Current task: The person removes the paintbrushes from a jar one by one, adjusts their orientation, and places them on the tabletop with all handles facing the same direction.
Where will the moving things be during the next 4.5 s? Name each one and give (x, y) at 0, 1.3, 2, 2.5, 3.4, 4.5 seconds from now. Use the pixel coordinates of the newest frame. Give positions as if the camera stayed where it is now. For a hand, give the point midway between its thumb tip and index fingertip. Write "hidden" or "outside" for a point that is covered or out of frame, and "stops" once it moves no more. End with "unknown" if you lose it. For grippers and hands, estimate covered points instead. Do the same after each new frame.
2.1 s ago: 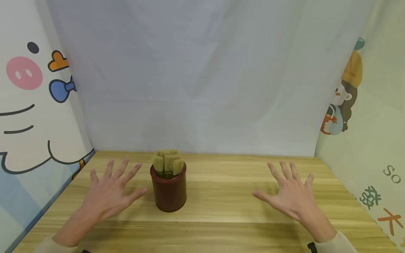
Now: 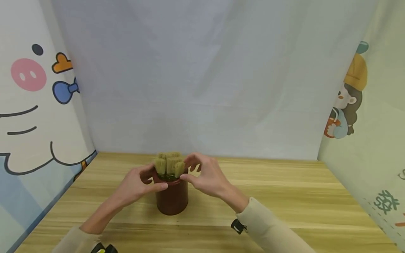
narrow paintbrush with orange handle: hidden (176, 173) (177, 168) (182, 149) (212, 168) (209, 194)
left hand: (165, 178) (163, 169) (162, 168) stops
right hand: (181, 168) (175, 168) (176, 155) (184, 130) (212, 144) (207, 169)

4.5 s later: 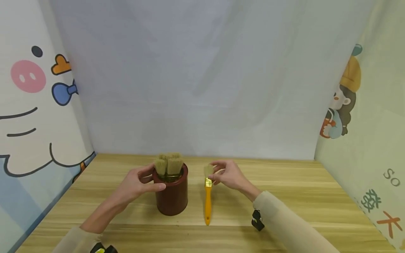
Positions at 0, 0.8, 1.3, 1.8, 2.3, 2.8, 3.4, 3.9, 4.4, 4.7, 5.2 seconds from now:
right hand: (206, 169) (206, 175) (205, 177) (206, 179) (206, 178) (206, 177) (198, 171) (184, 166) (178, 164) (175, 165) (172, 167)

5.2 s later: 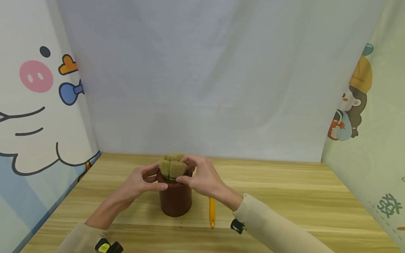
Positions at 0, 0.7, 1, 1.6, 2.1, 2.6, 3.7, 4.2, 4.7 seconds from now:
wide paintbrush with orange handle: (177, 176) (176, 178) (176, 177) (178, 171) (181, 157) (187, 144) (217, 170) (226, 185) (228, 190)
right hand: (177, 168) (175, 170) (176, 167) (179, 155) (184, 137) (191, 123) (219, 149) (227, 161) (228, 166)

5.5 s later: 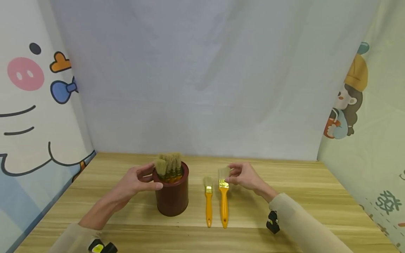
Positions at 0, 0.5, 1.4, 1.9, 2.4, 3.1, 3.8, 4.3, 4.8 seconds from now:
right hand: (223, 171) (221, 175) (221, 178) (222, 178) (221, 178) (221, 177) (216, 169) (206, 169) (195, 164)

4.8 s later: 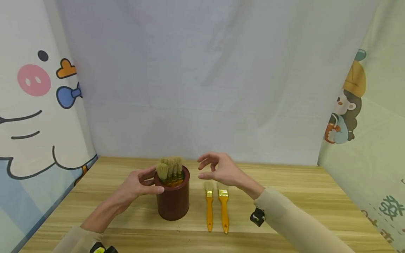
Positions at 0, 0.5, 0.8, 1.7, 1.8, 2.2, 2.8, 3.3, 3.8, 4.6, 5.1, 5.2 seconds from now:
wide paintbrush with orange handle: hidden hidden hidden (180, 170) (180, 169) (180, 169) (179, 165) (181, 162) (182, 152) (199, 149) (210, 162) (212, 165)
right hand: (196, 167) (184, 162) (179, 161) (176, 162) (176, 162) (176, 161) (176, 151) (179, 141) (182, 130) (199, 127) (209, 140) (211, 143)

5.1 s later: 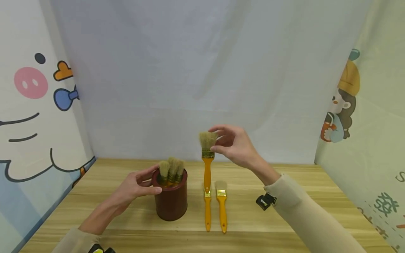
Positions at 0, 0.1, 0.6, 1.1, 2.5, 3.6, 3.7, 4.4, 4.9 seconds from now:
wide paintbrush with orange handle: (208, 162) (210, 165) (225, 179) (233, 190) (238, 202) stops
right hand: (206, 140) (208, 143) (222, 156) (230, 165) (234, 178) (232, 180) stops

